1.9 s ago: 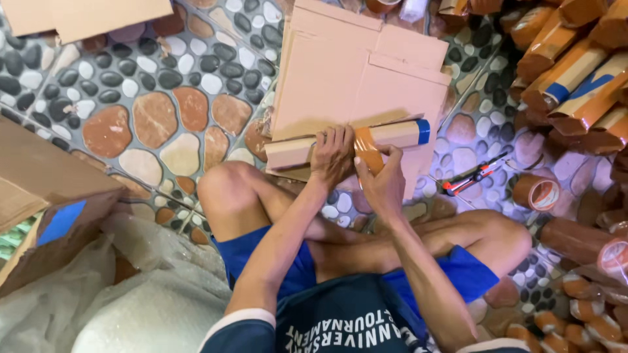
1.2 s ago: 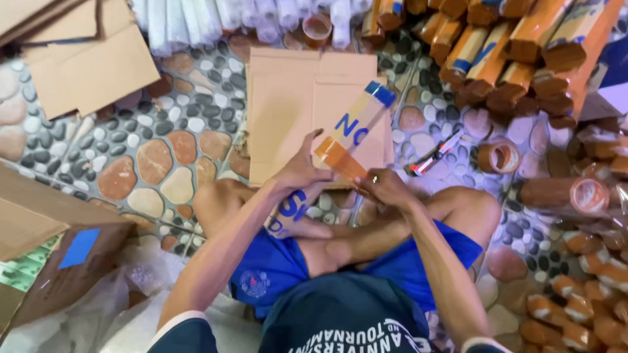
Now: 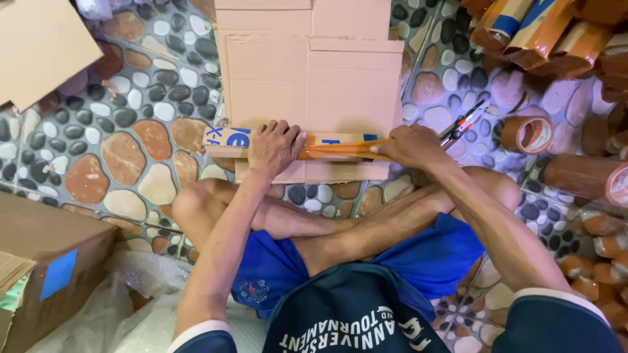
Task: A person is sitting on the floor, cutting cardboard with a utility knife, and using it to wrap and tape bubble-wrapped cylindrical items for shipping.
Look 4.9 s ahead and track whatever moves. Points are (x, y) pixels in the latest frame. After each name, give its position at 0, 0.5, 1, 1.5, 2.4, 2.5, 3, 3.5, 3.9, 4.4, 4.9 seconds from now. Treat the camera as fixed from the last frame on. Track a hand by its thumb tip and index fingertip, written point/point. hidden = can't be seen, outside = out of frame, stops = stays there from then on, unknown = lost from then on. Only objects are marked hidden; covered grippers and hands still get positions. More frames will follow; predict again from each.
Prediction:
rolled cardboard package with blue end: (299, 144) (305, 141) (175, 243) (183, 234) (184, 279) (182, 259) (199, 238) (296, 193) (300, 204) (277, 183) (313, 158)
brown packing tape roll: (400, 150) (405, 161) (314, 250) (316, 234) (233, 302) (230, 287) (324, 227) (404, 189) (406, 178) stops
red and black utility knife: (461, 126) (461, 126) (461, 126) (461, 126) (461, 126) (461, 126) (461, 126) (461, 126) (461, 126) (442, 171) (463, 131)
left hand: (306, 136)/(297, 134) (371, 166)/(380, 118) (12, 284)/(72, 223) (209, 226)/(173, 206) (186, 269)/(110, 192) (150, 240)/(71, 192) (99, 243)/(62, 229) (378, 170)/(384, 149) (376, 181)/(388, 166) (357, 180)/(372, 171) (346, 170)/(344, 132)
right hand: (374, 149)/(388, 144) (399, 141)/(406, 147) (300, 258)/(309, 243) (284, 228)/(299, 231) (201, 281)/(262, 278) (197, 292)/(220, 275) (303, 231)/(313, 229) (386, 178)/(405, 180) (399, 148)/(403, 146) (444, 203)/(445, 169) (439, 156)/(461, 122)

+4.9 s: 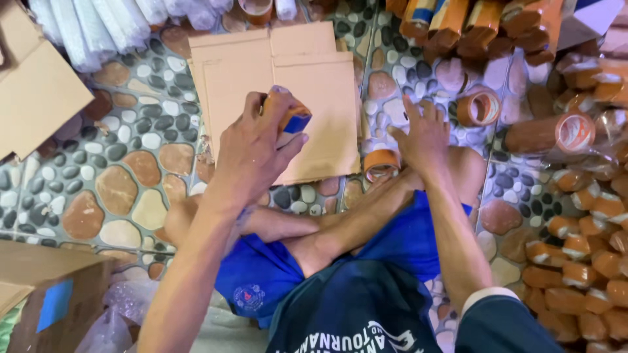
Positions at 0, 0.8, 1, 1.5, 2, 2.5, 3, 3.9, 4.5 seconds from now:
cardboard sheet with blue barcode print: (285, 120) (283, 123) (281, 118) (278, 121) (282, 127) (285, 133) (282, 122) (281, 124) (279, 116)
bubble-wrapped cylinder: hidden hidden hidden hidden hidden outside (362, 34) (287, 147) hidden
left hand: (305, 140)/(295, 105) (280, 165)/(289, 148) (278, 162)/(282, 147) (274, 151)/(281, 132) (299, 172)/(294, 166) (298, 172)/(291, 164) (311, 178)/(290, 161) (294, 159)/(286, 152) (296, 143)/(276, 138)
right hand: (393, 132)/(405, 100) outside (315, 183)/(306, 141) (308, 144)/(317, 136) (317, 167)/(315, 150) outside (421, 69)/(421, 62) (357, 132)/(343, 135) (307, 152)/(303, 128)

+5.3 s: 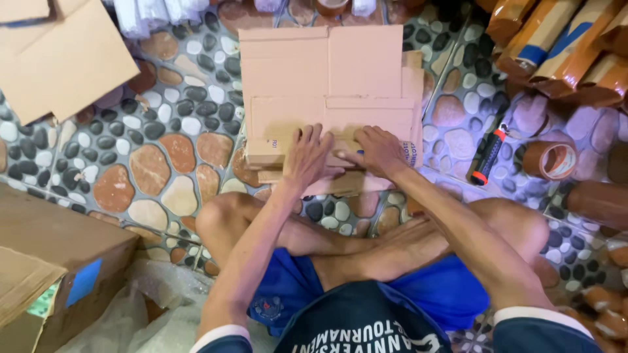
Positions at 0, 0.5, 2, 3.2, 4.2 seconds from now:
brown packing tape roll: (416, 205) (416, 205) (423, 177) (366, 180) (366, 179)
cardboard sheet with blue barcode print: (331, 134) (333, 129) (340, 145) stops
left hand: (339, 174)/(327, 140) (355, 150)/(331, 121) (362, 167)/(336, 131) (337, 146)/(339, 133) (339, 145)/(339, 134)
right hand: (341, 160)/(356, 141) (341, 113)/(356, 96) (408, 188)/(427, 189) (363, 182)/(366, 150) (372, 176)/(376, 143)

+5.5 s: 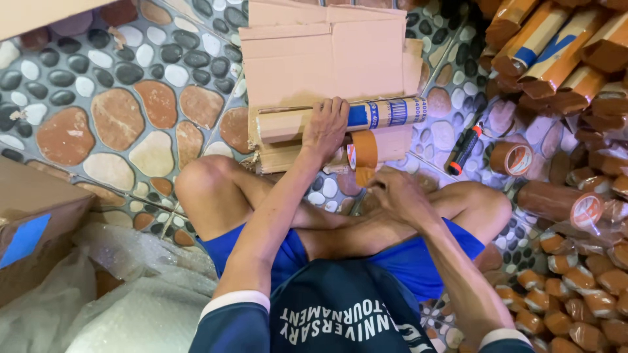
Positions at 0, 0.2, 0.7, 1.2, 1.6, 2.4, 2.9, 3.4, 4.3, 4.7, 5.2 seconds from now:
brown packing tape roll: (362, 151) (364, 154) (364, 160) (367, 147) (365, 129) (326, 157) (419, 147) (422, 149) (330, 201) (395, 222) (347, 227)
cardboard sheet with blue barcode print: (341, 118) (343, 120) (342, 131) (340, 123) (340, 112) (321, 130) (315, 133) (332, 124) (192, 177) (234, 215) (291, 224)
left hand: (344, 118)/(343, 105) (340, 120)/(342, 106) (344, 139)/(345, 117) (337, 124)/(337, 109) (330, 114)/(338, 78) (338, 141)/(332, 118) (319, 126)/(312, 120) (393, 129)/(411, 113) (85, 153)/(51, 161) (360, 265)/(352, 187) (291, 247)/(241, 113)
right hand: (372, 190)/(368, 187) (387, 199)/(383, 198) (348, 112)/(353, 86) (355, 138)/(374, 136) (362, 151)/(367, 123) (312, 165)/(317, 154) (398, 140)/(405, 141) (416, 132)/(418, 141) (307, 198)/(323, 200) (382, 225)/(390, 224) (327, 191)/(332, 200)

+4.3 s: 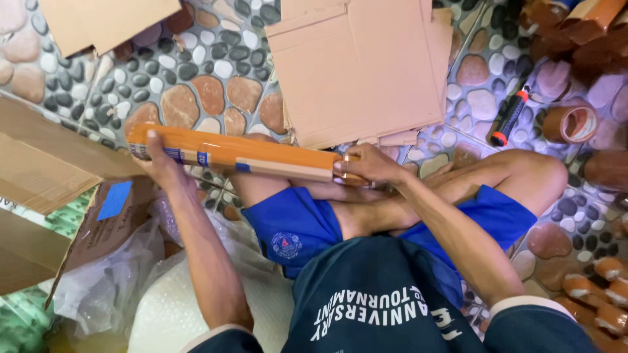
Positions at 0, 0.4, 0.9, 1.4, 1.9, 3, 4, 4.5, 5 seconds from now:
brown packing tape roll: (357, 169) (408, 164) (350, 153) (382, 187) (387, 166) (439, 157) stops
red and black utility knife: (509, 116) (509, 116) (509, 116) (509, 116) (509, 116) (491, 121) (530, 99) stops
cardboard sheet with blue barcode print: (235, 154) (260, 153) (304, 151) (262, 181) (269, 182) (311, 153) (433, 35) hidden hidden
cardboard sheet with red and blue logo: (353, 69) (353, 69) (353, 69) (353, 69) (353, 69) (353, 69) (353, 69) (351, 72) (353, 82)
left hand: (155, 129)/(132, 139) (375, 204)/(363, 127) (298, 153)/(262, 60) (159, 162)/(144, 146) (347, 161)/(365, 143) (380, 170)/(413, 144) (398, 45)/outside (339, 119)/(349, 105) (331, 114)/(335, 90)
right hand: (335, 166)/(351, 170) (398, 168)/(406, 169) (335, 121)/(343, 136) (362, 195)/(372, 190) (374, 168)/(388, 165) (496, 130)/(500, 107) (409, 114)/(442, 89) outside (375, 110)/(383, 106)

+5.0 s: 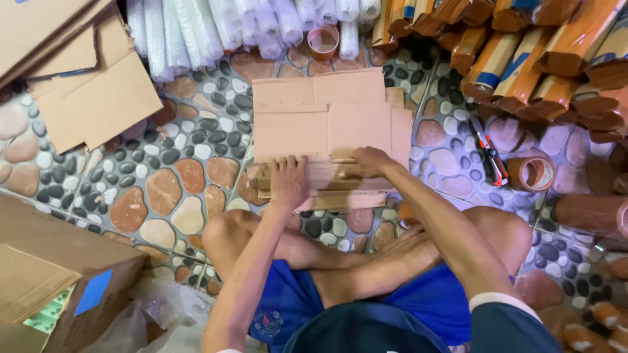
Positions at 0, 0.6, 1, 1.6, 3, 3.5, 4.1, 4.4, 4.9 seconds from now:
cardboard sheet with red and blue logo: (322, 152) (322, 156) (326, 163) (325, 156) (317, 155) (317, 167) (326, 159) (320, 159) (325, 157)
bubble-wrapped cylinder: hidden outside outside (318, 89) hidden hidden hidden hidden hidden
left hand: (304, 184)/(305, 163) (310, 192)/(304, 185) (304, 191)/(305, 190) (320, 204)/(308, 187) (321, 191)/(307, 166) (326, 199)/(318, 169) (337, 176)/(328, 135) (339, 168)/(319, 144) (336, 171)/(319, 145)
right hand: (344, 177)/(352, 173) (346, 192)/(355, 186) outside (367, 124)/(361, 96) (337, 187)/(343, 163) (336, 186)/(347, 170) (335, 143)/(350, 135) (350, 183)/(356, 156) (365, 181)/(371, 149)

